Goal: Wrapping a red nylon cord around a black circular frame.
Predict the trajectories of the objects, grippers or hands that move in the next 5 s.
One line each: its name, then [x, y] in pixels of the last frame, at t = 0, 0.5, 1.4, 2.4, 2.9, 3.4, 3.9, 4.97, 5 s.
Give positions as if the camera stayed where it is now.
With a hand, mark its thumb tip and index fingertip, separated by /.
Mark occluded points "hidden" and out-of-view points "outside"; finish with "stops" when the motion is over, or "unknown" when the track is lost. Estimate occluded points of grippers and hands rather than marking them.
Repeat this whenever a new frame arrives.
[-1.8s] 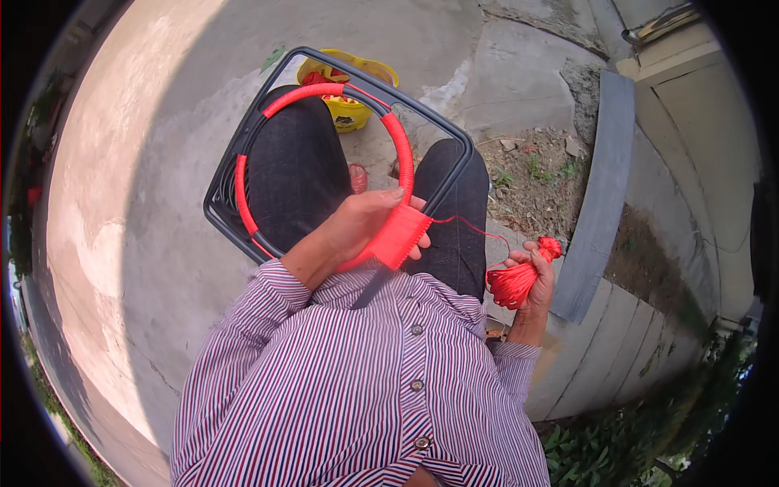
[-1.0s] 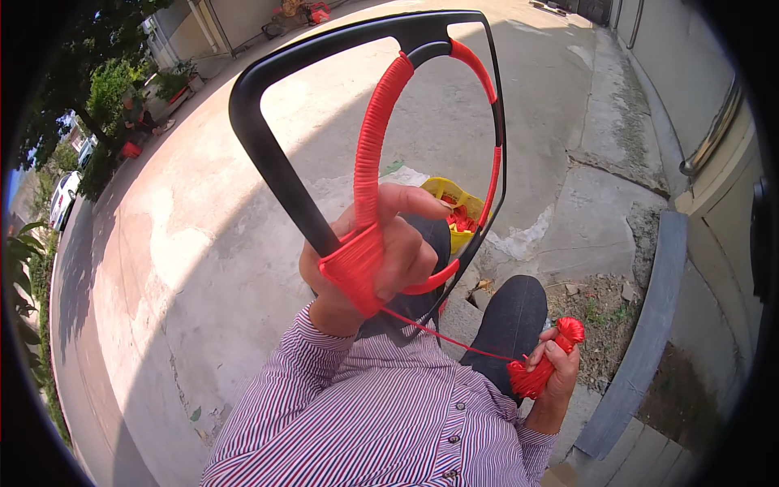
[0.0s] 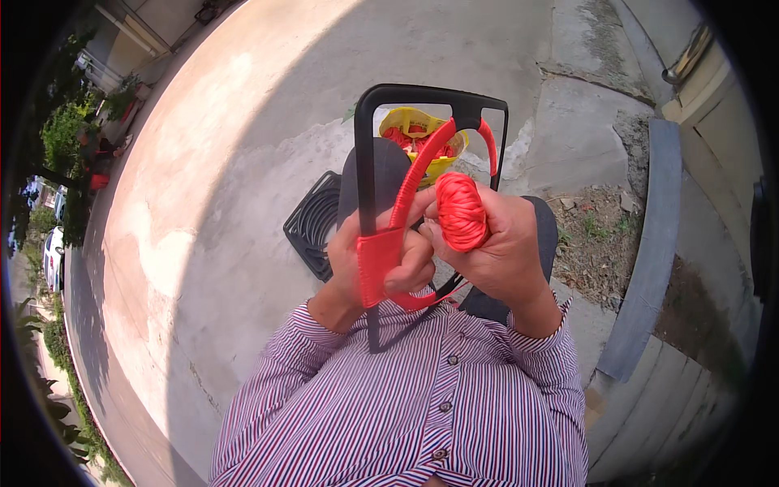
black frame with red-wrapped ring: [426, 207] [416, 222] [426, 219] [396, 215] [399, 211] [405, 207] [403, 214] stops
red nylon cord bundle: [461, 214] [427, 213] [437, 216] [499, 275] [500, 277] [510, 261] [581, 276] [521, 260] [528, 267]
left hand: [362, 195]/[447, 189] [355, 203]/[427, 217] [366, 194]/[451, 212] [441, 249]/[463, 252] [450, 250]/[467, 257] [454, 237]/[476, 240] [459, 245]/[477, 248] stops
right hand: [427, 237]/[442, 209] [405, 239]/[415, 211] [428, 232]/[435, 211] [478, 270]/[481, 265] [482, 275]/[485, 271] [491, 258]/[494, 253] [572, 253]/[583, 242] [540, 278]/[537, 263] [561, 284]/[551, 269]

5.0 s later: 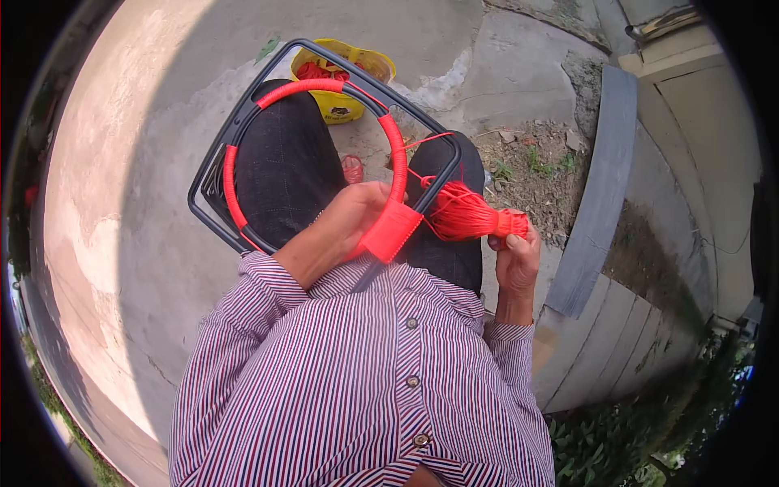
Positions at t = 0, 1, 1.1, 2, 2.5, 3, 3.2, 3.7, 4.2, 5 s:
red nylon cord bundle: [473, 215] [464, 203] [468, 208] [479, 257] [500, 266] [493, 288] [489, 289] [496, 296] [481, 296] [444, 269]
left hand: [388, 200]/[405, 192] [387, 201]/[410, 182] [388, 202]/[411, 183] [384, 195]/[403, 189] [393, 202]/[409, 194] [394, 197]/[412, 195] [393, 196]/[411, 196] [390, 198]/[408, 197] [409, 221]/[416, 196] [419, 202]/[413, 207]
right hand: [512, 236]/[500, 217] [469, 166]/[459, 153] [475, 173]/[468, 157] [457, 251]/[462, 237] [497, 250]/[498, 237] [484, 284]/[488, 270] [480, 285]/[486, 270] [489, 292]/[495, 277] [464, 297]/[470, 282] [430, 267]/[432, 219]

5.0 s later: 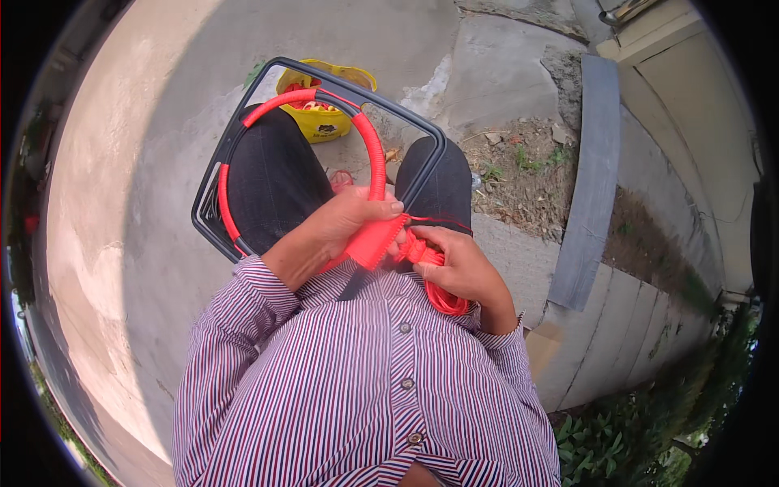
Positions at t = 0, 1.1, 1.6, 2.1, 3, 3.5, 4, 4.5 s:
black frame with red-wrapped ring: [310, 178] [283, 182] [292, 181] stops
red nylon cord bundle: [433, 270] [550, 245] [429, 241] [486, 224] [394, 154] [475, 230] [424, 222] [501, 238]
left hand: [400, 205]/[395, 211] [373, 180]/[368, 185] [384, 186]/[381, 186] [370, 183]/[373, 182] [365, 170]/[391, 167] [387, 193]/[387, 193] [391, 198]/[389, 200] [389, 188]/[386, 190]
right hand: [419, 269]/[417, 222] [578, 236]/[570, 226] [416, 238]/[420, 233] [487, 203]/[489, 184] [419, 192]/[438, 171] [530, 235]/[505, 211] [417, 215]/[419, 198] [504, 219]/[504, 211]

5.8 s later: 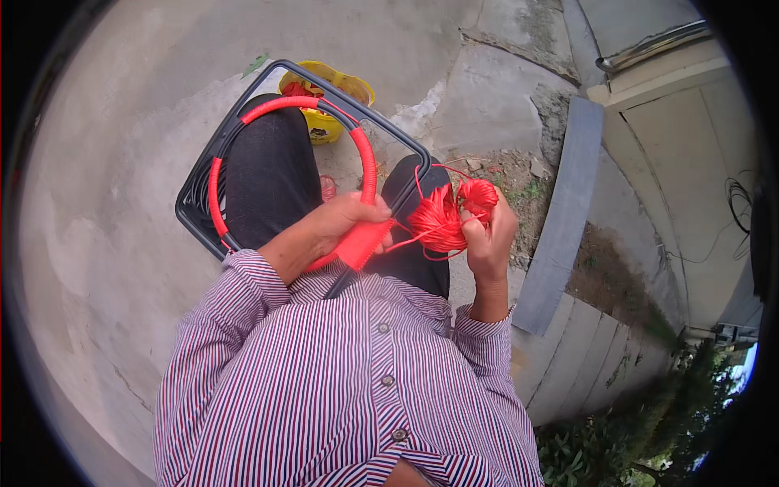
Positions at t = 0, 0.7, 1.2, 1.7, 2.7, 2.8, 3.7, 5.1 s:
red nylon cord bundle: [452, 214] [461, 261] [453, 272] [436, 286] [407, 161] [396, 163] [530, 325] [409, 280]
left hand: [388, 214]/[384, 214] [385, 209]/[381, 210] [378, 205]/[372, 203] [380, 200]/[374, 202] [366, 192]/[380, 173] [364, 178]/[388, 184] [385, 204]/[386, 212] [380, 194]/[376, 200]
right hand: [460, 215]/[465, 196] [450, 247]/[451, 217] [438, 261]/[437, 246] [430, 272]/[437, 272] [428, 180]/[445, 163] [420, 208]/[436, 188] [568, 323]/[554, 300] [398, 281]/[382, 251]

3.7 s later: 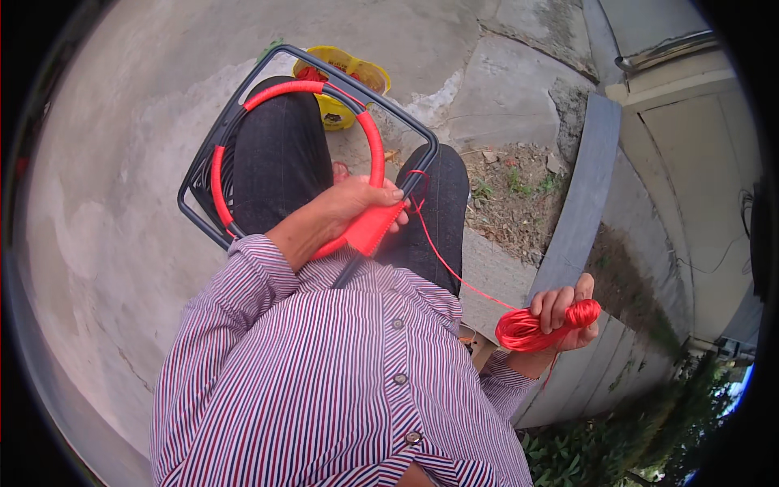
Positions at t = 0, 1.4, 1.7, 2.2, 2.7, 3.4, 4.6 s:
red nylon cord bundle: [544, 325] [421, 272] [417, 174] [462, 219] [508, 266] [458, 249] [396, 155]
left hand: [400, 193]/[400, 201] [395, 182]/[391, 189] [409, 205]/[405, 208] [402, 193]/[395, 196] [401, 190]/[394, 191] [396, 192]/[395, 188] [374, 163]/[399, 174]
right hand: [582, 325]/[570, 301] [410, 273]/[395, 241] [421, 188]/[445, 130] [470, 228]/[476, 222] [519, 250]/[515, 238] [454, 231]/[460, 219] [460, 246]/[467, 218]

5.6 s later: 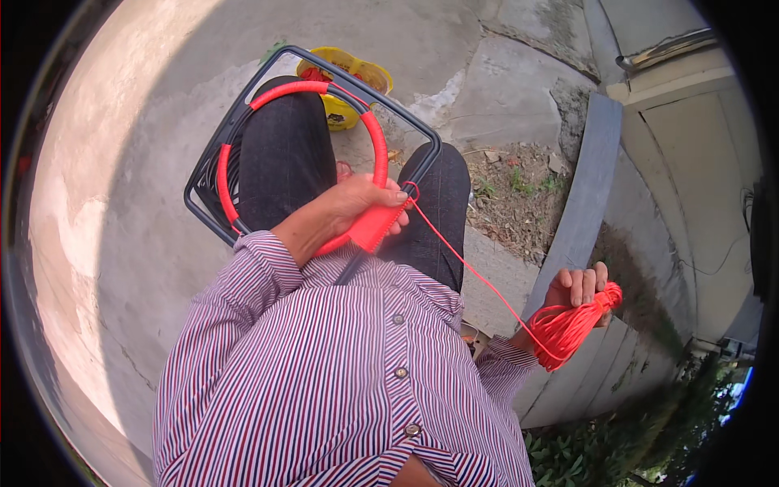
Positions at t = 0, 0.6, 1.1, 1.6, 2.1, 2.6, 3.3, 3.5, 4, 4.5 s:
black frame with red-wrapped ring: [308, 167] [309, 166] [300, 168] [328, 172] [350, 170] [365, 111] [399, 86] [409, 86] [330, 117] [326, 135]
red nylon cord bundle: [573, 324] [434, 253] [568, 289] [425, 226] [425, 177] [483, 107] [436, 191] [433, 193] [406, 234] [376, 265]
left hand: [405, 196]/[401, 200] [406, 187]/[402, 193] [402, 181]/[398, 187] [411, 215]/[402, 215] [410, 214]/[402, 215] [424, 136]/[417, 141] [436, 118]/[434, 126] [455, 105]/[448, 111] [396, 115]/[401, 127] [392, 119]/[405, 131]
right hand: [608, 315]/[602, 288] [426, 244]/[434, 224] [594, 290]/[592, 278] [410, 221]/[428, 171] [419, 202]/[434, 149] [496, 110]/[512, 97] [441, 200]/[444, 193] [435, 201]/[440, 195] [399, 232]/[408, 221] [369, 276]/[378, 254]

